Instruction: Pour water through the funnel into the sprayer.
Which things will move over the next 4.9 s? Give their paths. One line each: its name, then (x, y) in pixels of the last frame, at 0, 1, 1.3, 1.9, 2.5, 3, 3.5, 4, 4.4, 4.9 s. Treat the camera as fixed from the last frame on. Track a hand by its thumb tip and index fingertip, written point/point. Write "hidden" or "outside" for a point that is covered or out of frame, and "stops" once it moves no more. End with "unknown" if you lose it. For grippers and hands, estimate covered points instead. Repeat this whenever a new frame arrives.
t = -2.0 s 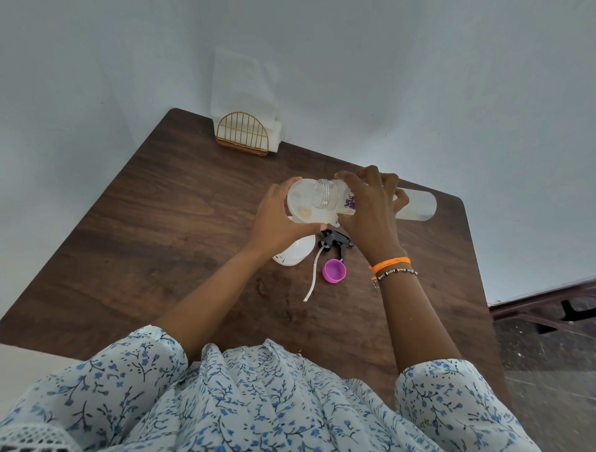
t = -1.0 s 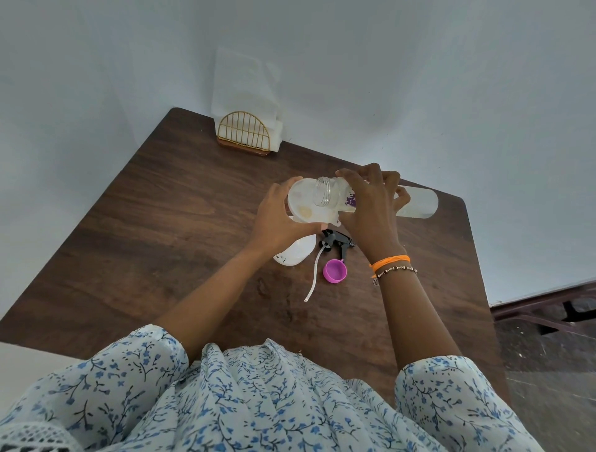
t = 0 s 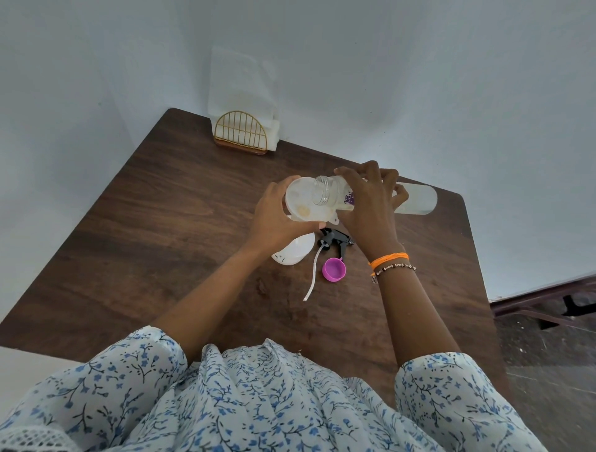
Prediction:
clear water bottle: (377, 195) (376, 194) (376, 193) (376, 193) (377, 193) (378, 192) (378, 191) (378, 190) (372, 190) (361, 176)
left hand: (323, 223)/(304, 180) (322, 222)/(303, 179) (321, 222)/(302, 179) (322, 223)/(302, 179) (322, 222)/(303, 180) (323, 222)/(303, 179) (321, 223)/(301, 180) (321, 223)/(300, 179) (322, 222)/(301, 178) (323, 215)/(292, 168)
right hand: (348, 210)/(338, 171) (345, 208)/(337, 170) (344, 207)/(338, 169) (347, 209)/(337, 170) (349, 209)/(339, 169) (348, 209)/(340, 169) (351, 208)/(339, 168) (350, 208)/(340, 168) (341, 202)/(340, 164) (351, 177)/(364, 157)

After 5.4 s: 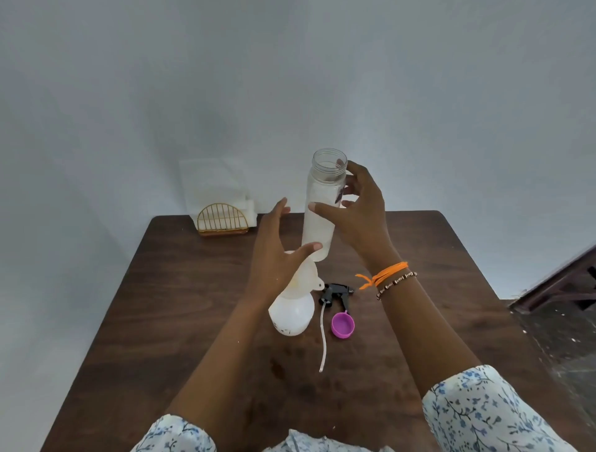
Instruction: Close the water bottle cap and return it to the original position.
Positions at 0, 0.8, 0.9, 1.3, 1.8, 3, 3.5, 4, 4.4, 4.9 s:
clear water bottle: (323, 205) (313, 191) (313, 192) (312, 190) (308, 168) (310, 156) (303, 156) (302, 156) (307, 163) (302, 158)
purple bottle cap: (343, 325) (343, 325) (343, 325) (342, 314) (368, 115) (327, 57) (318, 60) (317, 64) (323, 70) (314, 66)
left hand: (319, 241)/(285, 199) (333, 207)/(309, 181) (331, 206)/(308, 182) (327, 203)/(307, 179) (322, 176)/(299, 146) (319, 149)/(314, 116) (318, 144)/(302, 112) (318, 145)/(298, 112) (317, 153)/(307, 121) (311, 146)/(297, 115)
right hand: (310, 204)/(337, 166) (345, 310)/(340, 290) (341, 322)/(337, 300) (335, 318)/(340, 300) (361, 127)/(378, 100) (341, 60)/(325, 40) (362, 32)/(331, 43) (325, 76)/(334, 47) (329, 80)/(314, 53) (337, 64)/(340, 45)

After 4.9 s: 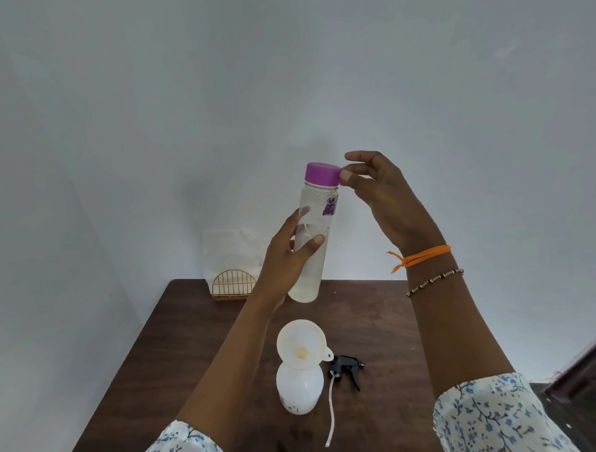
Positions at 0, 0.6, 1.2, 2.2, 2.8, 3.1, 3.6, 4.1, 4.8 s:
clear water bottle: (313, 239) (314, 239) (312, 241) (316, 242) (314, 243) (314, 250) (311, 261) (291, 271) (287, 268)
purple bottle cap: (323, 174) (323, 175) (320, 177) (323, 185) (310, 189) (313, 199) (317, 228) (293, 248) (288, 241)
left hand: (320, 229)/(309, 204) (327, 228)/(311, 203) (326, 230)/(310, 204) (330, 241)/(315, 216) (325, 237)/(309, 215) (323, 246)/(310, 224) (290, 290)/(292, 283) (280, 304)/(283, 297) (279, 317)/(283, 309)
right hand: (341, 172)/(342, 157) (344, 175)/(339, 160) (329, 180)/(347, 158) (311, 191)/(319, 172) (339, 232)/(332, 212) (313, 289)/(316, 257) (303, 288)/(313, 271) (289, 292)/(294, 277) (296, 299)/(300, 289)

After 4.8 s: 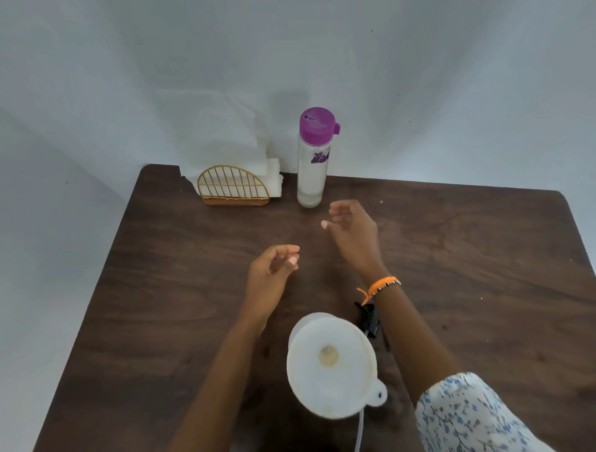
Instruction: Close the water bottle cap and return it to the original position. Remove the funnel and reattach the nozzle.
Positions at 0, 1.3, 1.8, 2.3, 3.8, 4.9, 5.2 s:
white plastic funnel: (332, 367) (380, 351) (372, 351) (381, 280) (353, 206) stops
black spray nozzle with tube: (369, 319) (369, 319) (369, 319) (369, 319) (372, 318) (427, 266) (471, 281)
left hand: (296, 256)/(302, 246) (330, 361)/(328, 340) (331, 358)/(327, 334) (306, 312)/(318, 305) (300, 352)/(328, 325) (329, 366)/(331, 338) (328, 358)/(329, 331)
right hand: (323, 222)/(331, 207) (401, 352)/(386, 335) (387, 350)/(374, 340) (393, 287)/(393, 276) (376, 320)/(385, 331) (404, 309)/(413, 287) (445, 344)/(447, 306)

